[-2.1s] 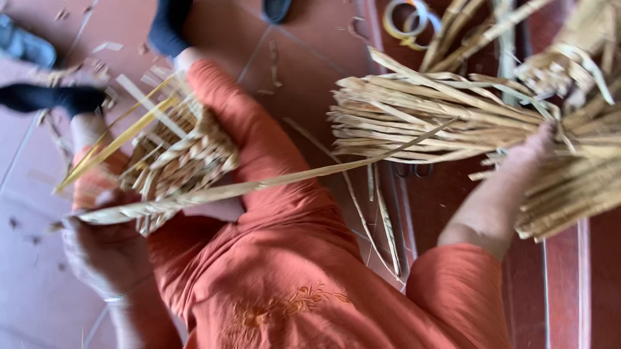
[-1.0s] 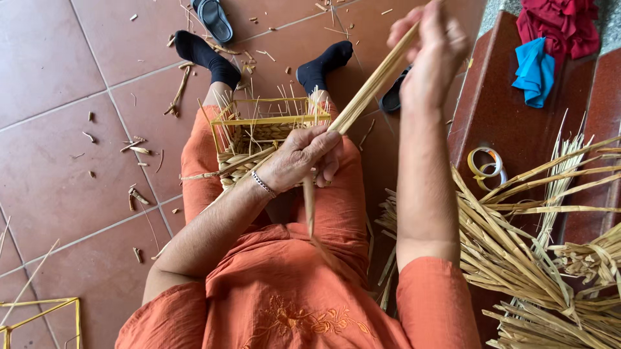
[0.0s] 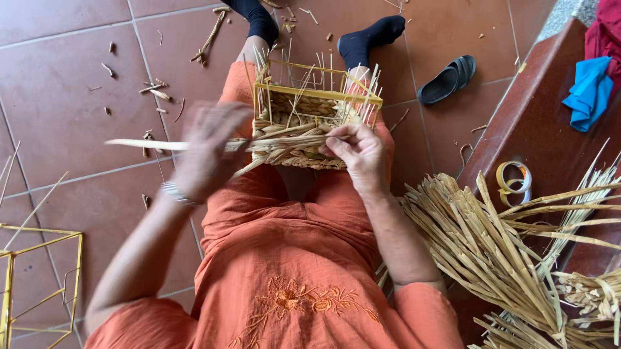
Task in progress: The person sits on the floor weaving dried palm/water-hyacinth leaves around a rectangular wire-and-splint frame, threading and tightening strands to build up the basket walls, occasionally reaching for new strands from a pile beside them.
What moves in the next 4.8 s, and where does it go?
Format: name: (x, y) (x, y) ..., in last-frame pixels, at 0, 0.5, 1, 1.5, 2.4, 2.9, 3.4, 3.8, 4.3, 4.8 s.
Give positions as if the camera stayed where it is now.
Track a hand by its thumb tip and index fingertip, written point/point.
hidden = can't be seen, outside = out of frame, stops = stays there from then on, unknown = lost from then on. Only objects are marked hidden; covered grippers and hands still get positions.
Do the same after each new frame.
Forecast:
pale dried water-hyacinth strand: (247, 145) (215, 145) (218, 150) (208, 146) (205, 164) (197, 168) (198, 168) (194, 140) (199, 79) (221, 105)
left hand: (246, 140)/(243, 114) (284, 145)/(284, 134) (292, 169)/(297, 157) (291, 133)/(297, 119) (303, 133)/(298, 132) (273, 124)/(273, 106) (275, 147)/(270, 133) (269, 144)/(269, 140) (282, 139)/(289, 120) (297, 116)/(295, 109)
right hand: (332, 135)/(335, 131) (321, 127)/(322, 123) (317, 126)/(318, 124) (313, 128)/(316, 122) (316, 127)/(317, 118) (309, 131)/(310, 127) (308, 117)/(310, 113) (306, 135)/(298, 120) (306, 126)/(306, 119) (307, 124)/(309, 116)

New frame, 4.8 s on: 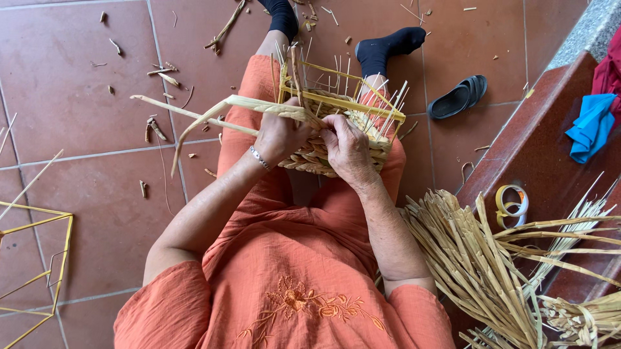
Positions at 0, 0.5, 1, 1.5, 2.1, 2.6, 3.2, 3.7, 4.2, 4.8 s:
pale dried water-hyacinth strand: (238, 101) (224, 136) (213, 129) (184, 122) (200, 96) (206, 110) (201, 145) (197, 141) (204, 132) (204, 132)
left hand: (312, 120)/(310, 112) (297, 154)/(297, 122) (282, 141)/(280, 125) (253, 121)/(236, 109) (261, 127)/(258, 122) (298, 116)/(292, 112) (285, 136)/(289, 122) (266, 116)/(261, 118) (250, 133)/(256, 135) (373, 192)/(381, 191)
right hand: (322, 129)/(325, 122) (312, 126)/(314, 126) (310, 126)/(315, 126) (309, 121)/(319, 111) (302, 141)/(301, 124) (306, 126)/(309, 120) (300, 126)/(301, 122) (300, 121)/(303, 119) (431, 207)/(433, 206) (434, 204)/(436, 203)

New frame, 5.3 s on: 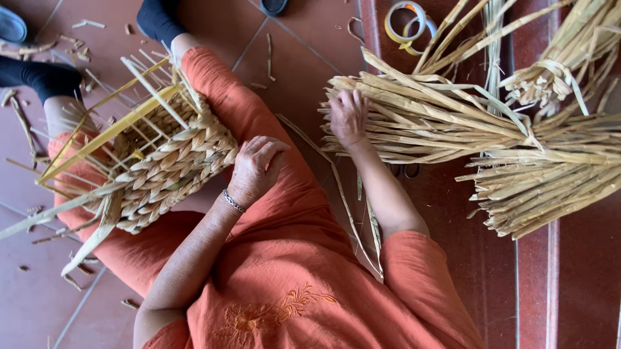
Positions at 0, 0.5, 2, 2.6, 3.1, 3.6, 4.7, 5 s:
woven basket with yellow wire frame: (146, 150) (146, 150) (146, 150) (147, 148) (157, 141) (159, 137) (137, 149) (161, 134)
pale dried water-hyacinth strand: (97, 238) (97, 238) (97, 238) (97, 238) (97, 238) (97, 238) outside outside
long tan dried water-hyacinth strand: hidden (408, 150) outside (93, 215) (12, 242) (17, 252) outside (140, 181)
left hand: (282, 153)/(286, 145) (313, 133)/(316, 127) outside (91, 199)/(80, 198) (146, 176)/(137, 174) (150, 206)/(128, 197) (91, 196)/(67, 186) (153, 184)/(149, 188)
right hand: (331, 95)/(329, 97) (343, 115)/(350, 106) (282, 129)/(280, 119) (133, 175)/(120, 166) (149, 184)/(143, 180) (143, 161)/(130, 149) (125, 176)/(125, 167) (124, 170)/(114, 154)

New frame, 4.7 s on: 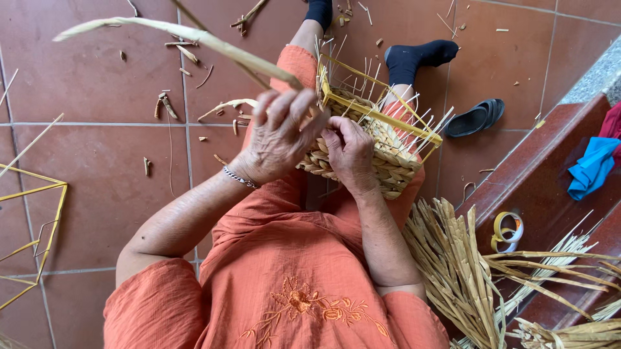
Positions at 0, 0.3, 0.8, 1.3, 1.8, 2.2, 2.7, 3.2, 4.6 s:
pale dried water-hyacinth strand: (194, 35) (245, 19) (306, 21) (328, 33) (362, 45) (394, 125) (352, 123) (301, 102) (212, 87)
long tan dried water-hyacinth strand: (218, 39) (312, 131) (258, 187) (259, 189) (261, 188) (261, 188) (261, 188) (261, 188) (249, 193)
left hand: (314, 122)/(323, 107) (307, 138)/(299, 135) (319, 113)/(330, 100) (308, 105)/(312, 98) (308, 110)/(310, 113) (287, 112)/(295, 98) (256, 104)/(256, 87) (232, 91)/(222, 66) (294, 116)/(294, 108)
right hand: (321, 125)/(327, 121) (328, 123)/(338, 111) (316, 127)/(328, 113) (308, 134)/(318, 123) (343, 63)/(362, 28) (443, 142)/(445, 134) (473, 170)/(469, 173) (436, 172)/(438, 170) (320, 123)/(328, 118)

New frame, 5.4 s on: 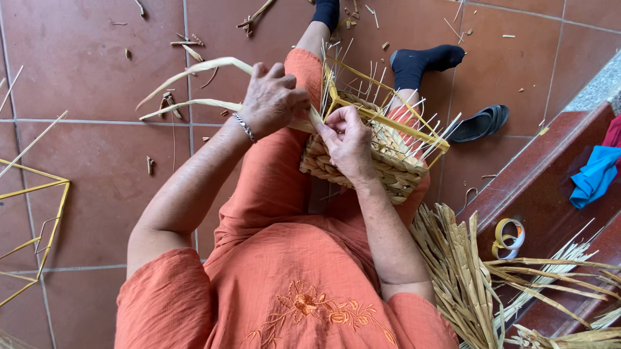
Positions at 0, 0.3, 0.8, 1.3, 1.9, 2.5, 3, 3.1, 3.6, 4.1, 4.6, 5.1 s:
woven basket with yellow wire frame: (374, 141) (379, 139) (344, 98) (347, 121) (341, 120) (335, 117) (341, 119) (339, 118) (339, 118) (343, 119) (333, 116) (339, 117)
pale dried water-hyacinth strand: (228, 62) (266, 64) (272, 64) (328, 121) (342, 131) (341, 136) (313, 144) (310, 142) (305, 150) (306, 152) (245, 175) (375, 200)
long tan dried water-hyacinth strand: (209, 103) (210, 107) (261, 185) (276, 197) (298, 208) (303, 212) (303, 217) (298, 216) (305, 211) (287, 154) (291, 130) (319, 97)
left hand: (303, 106)/(302, 101) (266, 112)/(267, 102) (261, 70)/(250, 53) (283, 128)/(264, 84) (385, 166)/(391, 151) (394, 138)/(393, 134) (364, 154)/(378, 130) (355, 143)/(368, 133) (344, 162)/(372, 148) (368, 148)/(373, 136) (394, 144)/(386, 128) (385, 172)/(392, 163)
right hand: (322, 125)/(332, 121) (326, 111)/(341, 114) (453, 117)/(471, 120) (422, 152)/(421, 140) (412, 151)/(414, 140) (408, 149)/(412, 145) (407, 151)/(406, 144) (399, 152)/(405, 149) (407, 145)/(422, 132) (399, 159)/(402, 147) (400, 159)/(407, 143) (393, 145)/(401, 138)

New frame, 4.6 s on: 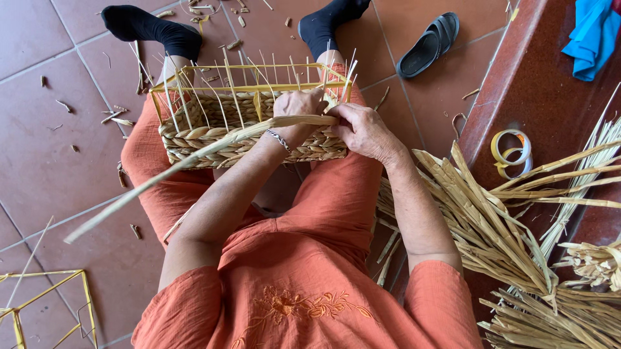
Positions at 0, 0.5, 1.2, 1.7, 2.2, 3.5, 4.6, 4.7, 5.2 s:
pale dried water-hyacinth strand: (189, 211) (327, 180) (271, 171) (208, 197) (272, 132) (197, 156) (225, 127) (228, 126) (208, 128)
long tan dried water-hyacinth strand: (199, 155) (215, 111) (203, 167) (197, 165) (191, 165) (244, 196) (259, 187) (259, 187) (252, 188)
left hand: (332, 115)/(317, 102) (320, 149)/(323, 137) (268, 134)/(264, 128) (272, 156)/(267, 152) (250, 140)/(262, 115) (267, 135)/(265, 116) (239, 128)/(218, 130) (240, 127)/(219, 129) (236, 126)/(224, 128)
right hand: (333, 129)/(330, 111) (323, 117)/(326, 107) (317, 113)/(325, 100) (319, 118)/(311, 114) (310, 129)/(310, 118) (307, 121)/(312, 119) (346, 117)/(349, 115) (346, 119)/(348, 117) (307, 121)/(312, 115)

